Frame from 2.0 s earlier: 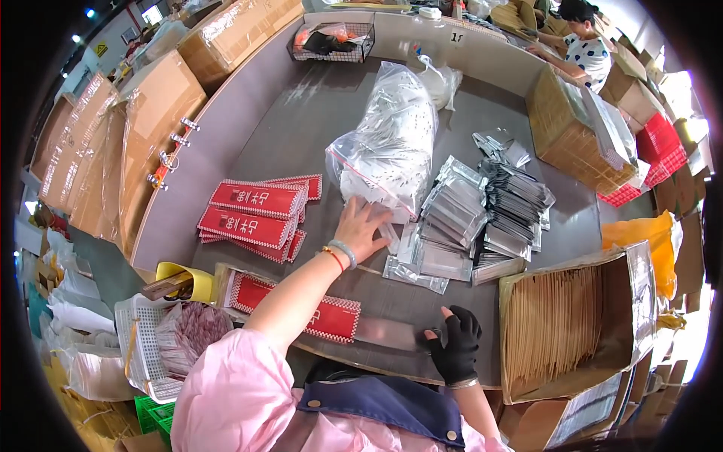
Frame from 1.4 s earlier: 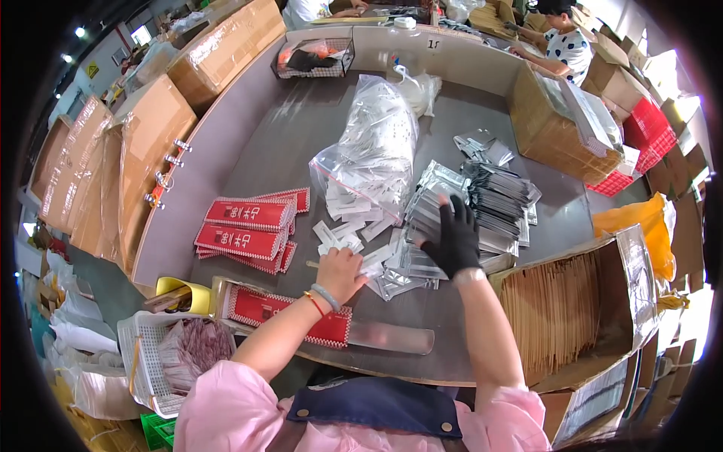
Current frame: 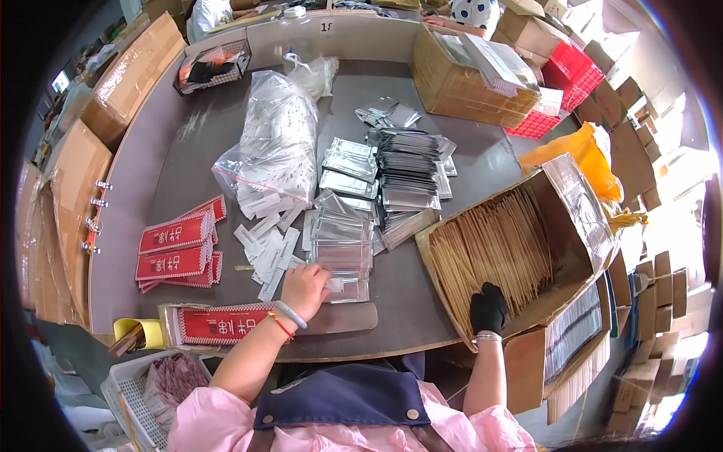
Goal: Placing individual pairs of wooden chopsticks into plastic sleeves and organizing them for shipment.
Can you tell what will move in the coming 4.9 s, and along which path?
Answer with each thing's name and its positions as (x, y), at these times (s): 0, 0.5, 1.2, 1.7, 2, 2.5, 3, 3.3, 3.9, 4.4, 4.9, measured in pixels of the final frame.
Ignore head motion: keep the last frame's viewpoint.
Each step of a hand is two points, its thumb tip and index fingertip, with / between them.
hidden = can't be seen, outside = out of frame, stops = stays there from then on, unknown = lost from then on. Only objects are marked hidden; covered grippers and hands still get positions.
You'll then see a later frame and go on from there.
flat metal guide blade: (339, 318) (339, 318) (339, 318) (339, 318) (364, 321) (363, 315) (329, 324) (341, 325) stops
red printed chopstick sleeve: (235, 324) (235, 324) (232, 324) (259, 325) (251, 327) (171, 263) stops
red printed chopstick sleeve: hidden hidden hidden hidden hidden (232, 328) (232, 326) (233, 327) (233, 327) (233, 327) (247, 329)
pair of wooden chopsticks: hidden (431, 299) (339, 311) (334, 317) hidden hidden hidden hidden hidden hidden hidden
pair of wooden chopsticks: hidden hidden hidden hidden hidden hidden hidden hidden hidden (502, 264) (334, 319)
foil packet with white toothpick packet: (342, 287) (343, 287) (330, 323) (332, 323) hidden hidden hidden hidden hidden hidden hidden
foil packet with white toothpick packet: hidden hidden hidden hidden hidden hidden hidden (341, 282) (349, 283) (338, 313) (335, 326)
left hand: (325, 297)/(328, 281) (325, 298)/(329, 278) (310, 337)/(306, 308) (320, 339)/(321, 306) (316, 332)/(319, 327) (298, 324)/(267, 292) (299, 324)/(267, 289) (278, 276)/(270, 264) (327, 293)/(329, 273) (322, 321)/(318, 309) (317, 342)/(311, 309)
right hand: (477, 295)/(483, 288) (419, 307)/(416, 303) (386, 320)/(377, 306) (350, 326)/(350, 312) (349, 341)/(346, 308) (360, 334)/(366, 303) (320, 344)/(317, 313) (413, 296)/(422, 277) (491, 296)/(498, 290) (499, 290)/(503, 280) (366, 322)/(358, 314)

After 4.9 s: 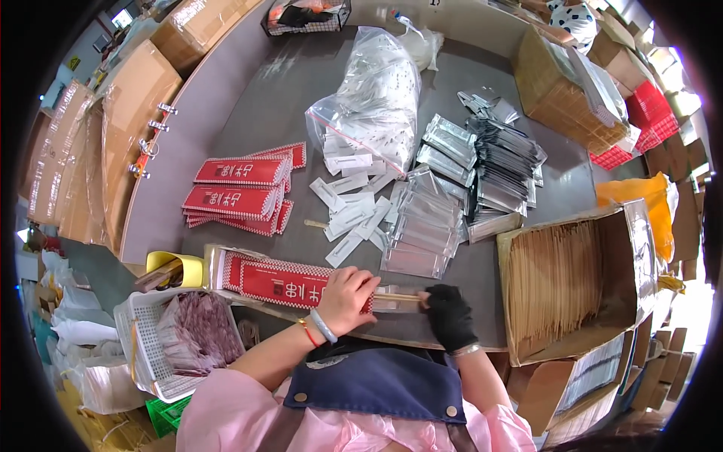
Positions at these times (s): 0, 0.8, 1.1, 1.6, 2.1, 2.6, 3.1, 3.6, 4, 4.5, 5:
flat metal guide blade: (401, 301) (429, 294) (423, 302) (380, 299) (402, 307) (402, 307) (402, 307) (402, 307) (435, 289) (422, 305) (392, 302)
red printed chopstick sleeve: (303, 287) (237, 210) (227, 234) stops
red printed chopstick sleeve: hidden (288, 281) (288, 282) (288, 281) (288, 281) (288, 281) (287, 281) (312, 288) (258, 236) (229, 198) (229, 198)
pair of wooden chopsticks: hidden hidden hidden hidden hidden hidden (422, 300) (389, 299) hidden hidden hidden
foil packet with white toothpick packet: hidden hidden hidden hidden (391, 239) (407, 293) (392, 302) hidden hidden hidden hidden
left hand: (371, 317)/(378, 282) (317, 253)/(316, 227) (360, 297)/(335, 253) (356, 272)/(342, 234) (371, 243)/(370, 238) (382, 302)/(383, 290) (351, 316)/(358, 281) (378, 313)/(391, 282) (330, 269)/(335, 262) (362, 297)/(336, 251) (360, 294)/(335, 250)
right hand: (426, 308)/(421, 298) (427, 313)/(445, 284) (418, 321)/(433, 291) (389, 313)/(398, 280) (542, 317)/(550, 309) (540, 309)/(547, 304) (472, 323)/(467, 311) (399, 308)/(406, 294) (426, 312)/(443, 282) (417, 323)/(431, 293) (379, 320)/(387, 288)

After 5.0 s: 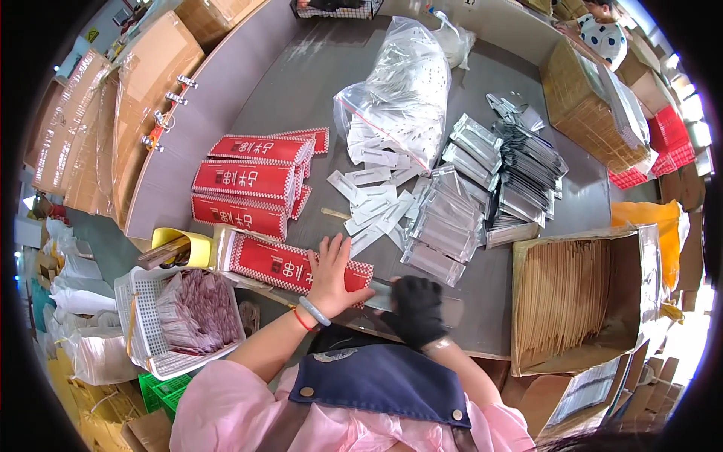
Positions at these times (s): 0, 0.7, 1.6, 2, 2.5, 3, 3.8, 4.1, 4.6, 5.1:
flat metal guide blade: (401, 301) (410, 302) (410, 302) (410, 302) (410, 302) (442, 293) (395, 293) (417, 302) stops
red printed chopstick sleeve: (299, 269) (296, 272) (296, 272) (297, 271) (324, 279) (245, 173) (251, 161) stops
pair of wooden chopsticks: hidden hidden (521, 270) (420, 303) hidden hidden hidden hidden hidden hidden
handful of white toothpick packets: (373, 207) (373, 207) (373, 207) (373, 207) (373, 207) (373, 207) (373, 207) (375, 208) (386, 215) (386, 215)
foil packet with white toothpick packet: hidden (397, 219) (442, 242) (410, 302) hidden hidden hidden hidden hidden hidden
foil packet with white toothpick packet: hidden hidden hidden hidden hidden hidden hidden hidden (440, 242) (420, 297)
left hand: (370, 290)/(348, 243) (386, 228)/(379, 219) (424, 254)/(429, 244) (370, 309)/(378, 276) (396, 312)/(410, 282) (334, 238)/(330, 208) (359, 243)/(353, 206) (352, 211)/(355, 200) (421, 244)/(435, 223) (404, 302)/(404, 285)
right hand: (386, 318)/(397, 286) (540, 324)/(550, 320) (522, 314)/(521, 312) (458, 322)/(454, 308) (402, 314)/(414, 294) (436, 314)/(457, 286) (405, 303)/(422, 274) (532, 305)/(545, 298) (543, 322)/(552, 316) (531, 319)/(534, 312)

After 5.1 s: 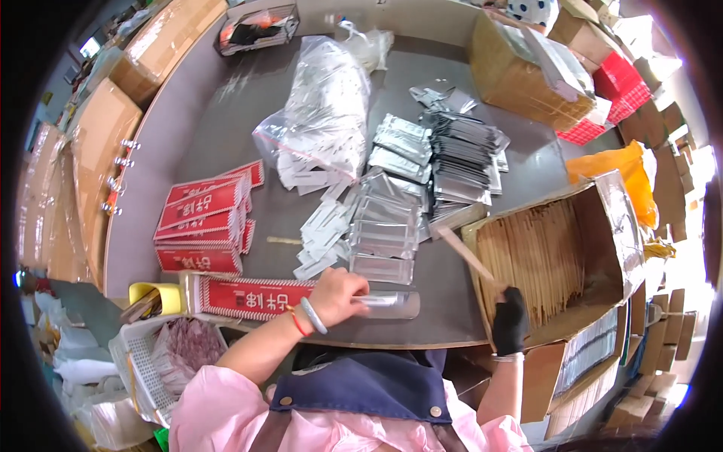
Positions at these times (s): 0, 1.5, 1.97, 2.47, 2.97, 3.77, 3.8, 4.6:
flat metal guide blade: (390, 308) (400, 300) (364, 308) (377, 307) stops
wooden chopstick: hidden hidden hidden hidden hidden (468, 258) (470, 254) (383, 347)
foil packet with white toothpick packet: hidden hidden hidden hidden (388, 236) (372, 306) stops
left hand: (365, 309)/(361, 293) (336, 303)/(303, 261) (338, 305)/(305, 262) (329, 253)/(324, 241) (375, 248)/(377, 228) (342, 324)/(341, 290) (344, 322)/(344, 290) (350, 357)/(349, 346)
right hand: (501, 299)/(502, 291) (399, 319)/(410, 289) (352, 327)/(357, 294) (518, 295)/(530, 287) (518, 300)/(523, 300) (488, 303)/(488, 298) (485, 303)/(484, 298) (417, 354)/(420, 342)

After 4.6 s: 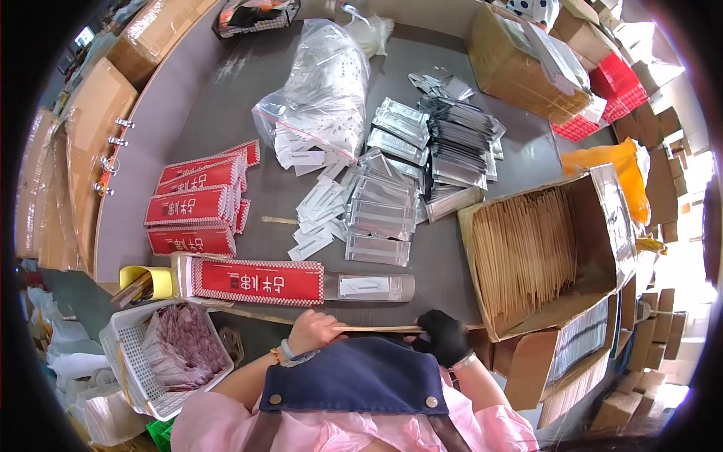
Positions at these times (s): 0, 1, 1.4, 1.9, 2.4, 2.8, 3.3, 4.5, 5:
flat metal guide blade: (371, 288) (371, 288) (371, 288) (371, 288) (371, 288) (371, 288) (371, 288) (410, 265) (397, 283)
red printed chopstick sleeve: (259, 281) (259, 281) (259, 281) (259, 281) (259, 281) (255, 278) (276, 282) (232, 237) (215, 124)
red printed chopstick sleeve: hidden hidden hidden hidden hidden hidden hidden (212, 277) (247, 279)
wooden chopstick: (378, 329) (444, 315) (370, 321) (365, 315) (433, 343) (386, 283) (375, 275) hidden hidden
wooden chopstick: hidden hidden hidden hidden (440, 357) (389, 289) (375, 278) hidden hidden
left hand: (345, 340)/(344, 329) (338, 354)/(338, 343) (340, 354)/(340, 344) (338, 351)/(339, 340) (320, 331)/(321, 322) (329, 301)/(330, 268) (348, 303)/(349, 265) (334, 266)/(335, 263) (322, 289)/(309, 256)
right hand: (413, 336)/(416, 324) (449, 336)/(446, 332) (404, 331)/(404, 320) (398, 321)/(402, 316) (464, 368)/(462, 365) (435, 305)/(430, 291) (397, 283)/(400, 277) (411, 293)/(422, 257) (394, 305)/(407, 274)

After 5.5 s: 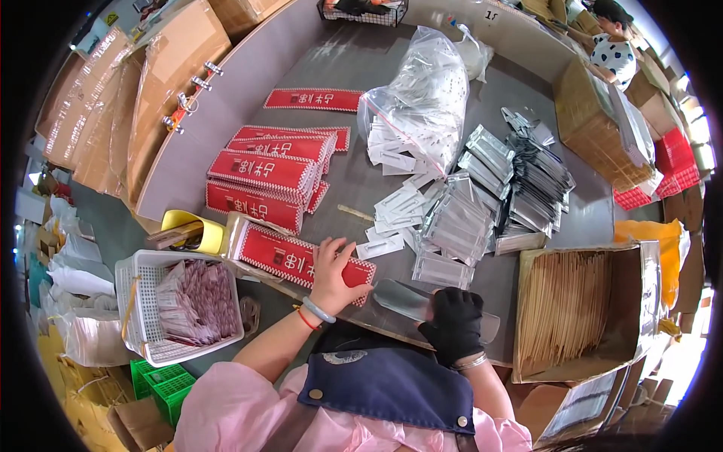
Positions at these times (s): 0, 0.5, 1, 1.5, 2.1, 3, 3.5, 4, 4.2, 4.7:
flat metal guide blade: (429, 307) (425, 308) (415, 299) (415, 299) (415, 299) (415, 299) (452, 299) (433, 309) (397, 299) (414, 301)
red printed chopstick sleeve: (303, 263) (304, 262) (304, 265) (304, 265) (299, 263) (330, 272) (274, 158) (297, 118) stops
foil packet with white toothpick packet: hidden hidden (441, 270) (444, 272) (408, 299) hidden hidden hidden hidden hidden
left hand: (369, 289)/(353, 246) (371, 292)/(351, 245) (385, 249)/(384, 239) (425, 276)/(427, 264) (364, 305)/(373, 273) (395, 305)/(412, 279) (348, 228)/(345, 208) (374, 292)/(357, 244) (376, 286)/(366, 241) (394, 228)/(389, 215)
right hand: (420, 325)/(435, 301) (410, 322)/(428, 300) (520, 311)/(534, 303) (542, 331)/(547, 330) (562, 342)/(565, 341) (403, 310)/(413, 289) (446, 318)/(469, 291) (423, 326)/(438, 295) (384, 314)/(399, 282) (548, 333)/(559, 328)

